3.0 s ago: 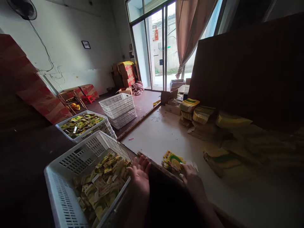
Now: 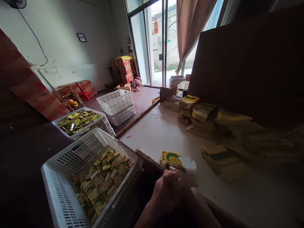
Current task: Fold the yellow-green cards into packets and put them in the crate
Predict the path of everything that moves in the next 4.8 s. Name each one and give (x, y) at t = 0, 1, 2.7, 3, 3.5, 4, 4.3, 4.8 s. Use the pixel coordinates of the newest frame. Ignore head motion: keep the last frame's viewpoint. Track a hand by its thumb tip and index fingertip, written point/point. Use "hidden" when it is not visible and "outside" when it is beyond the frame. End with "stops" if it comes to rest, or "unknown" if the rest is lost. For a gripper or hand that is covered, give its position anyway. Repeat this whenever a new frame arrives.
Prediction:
yellow-green card: (173, 177) (176, 183) hidden hidden hidden hidden hidden hidden
yellow-green card: (176, 160) (176, 160) (148, 174) (149, 176) (165, 168) (163, 172) (166, 172) (177, 178)
left hand: (181, 190)/(177, 174) (175, 198)/(175, 177) (142, 167)/(147, 163) (142, 170)/(147, 166) (160, 169)/(165, 169) (157, 168)/(160, 170) (154, 167)/(157, 166) (178, 194)/(172, 176)
right hand: (169, 171)/(167, 167) (178, 192)/(172, 189) (160, 198)/(157, 177) (154, 199)/(151, 181) (169, 185)/(164, 171) (170, 183)/(167, 186) (177, 178)/(175, 179) (183, 184)/(187, 170)

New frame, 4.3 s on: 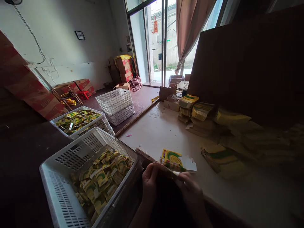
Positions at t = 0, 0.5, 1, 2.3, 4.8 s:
yellow-green card: (166, 171) (177, 176) (178, 180) (174, 178) hidden
yellow-green card: (176, 160) (176, 160) (176, 160) (176, 160) (157, 171)
left hand: (154, 166)/(157, 165) (178, 192)/(172, 175) (189, 208)/(184, 174) (172, 187)/(168, 169) unknown
right hand: (177, 176)/(175, 178) (183, 183)/(187, 169) (178, 179)/(169, 166) (177, 187)/(175, 168) (163, 184)/(158, 173)

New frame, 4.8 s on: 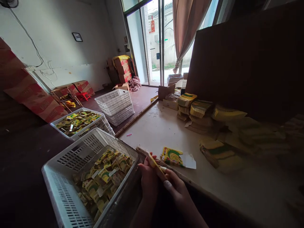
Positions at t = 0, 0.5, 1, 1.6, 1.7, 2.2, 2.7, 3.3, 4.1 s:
yellow-green card: (156, 167) (163, 166) (169, 166) (177, 170) (178, 170) (173, 177) (174, 173) (168, 166) hidden
right hand: (163, 179)/(158, 170) (171, 175)/(165, 174) (180, 172)/(177, 172) (181, 172)/(175, 166) (182, 172)/(176, 168) (172, 178)/(167, 165) (175, 178)/(171, 164) (173, 172)/(173, 158) (182, 164)/(181, 155)

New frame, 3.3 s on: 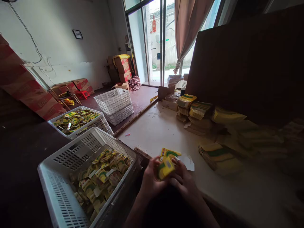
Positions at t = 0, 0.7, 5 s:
yellow-green card: (173, 155) (172, 158) (111, 162)
left hand: (165, 174)/(155, 156) (159, 163)/(156, 158) (123, 160)/(131, 152)
right hand: (171, 174)/(171, 159) (181, 165)/(179, 156) (177, 166)/(177, 158)

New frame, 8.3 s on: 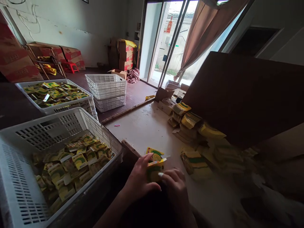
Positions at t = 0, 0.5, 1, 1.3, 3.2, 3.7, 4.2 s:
yellow-green card: (155, 171) (158, 176) (160, 176) (156, 178) hidden hidden hidden
yellow-green card: (155, 155) (155, 155) (155, 155) (155, 155) (157, 157) (160, 156) (137, 168)
left hand: (158, 183)/(153, 157) (159, 192)/(163, 171) (155, 187)/(159, 171) (158, 188)/(156, 169) (149, 161)/(147, 160) (151, 162)/(147, 160) (131, 160)/(139, 159)

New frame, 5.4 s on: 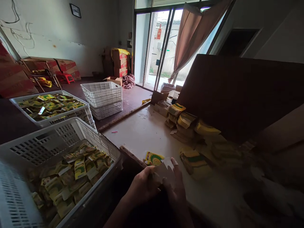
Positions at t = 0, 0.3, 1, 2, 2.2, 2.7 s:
yellow-green card: (162, 174) (164, 180) (154, 183) (157, 176) (121, 157) (42, 188)
left hand: (157, 190)/(155, 171) (159, 193)/(163, 173) (158, 188)/(154, 172) (157, 189)/(158, 172) (128, 169)/(124, 156) (146, 163)/(144, 161)
right hand: (165, 177)/(171, 161) (158, 169)/(154, 163) (155, 182)/(151, 168) (160, 185)/(160, 165) (161, 171)/(161, 159) (161, 168)/(159, 160)

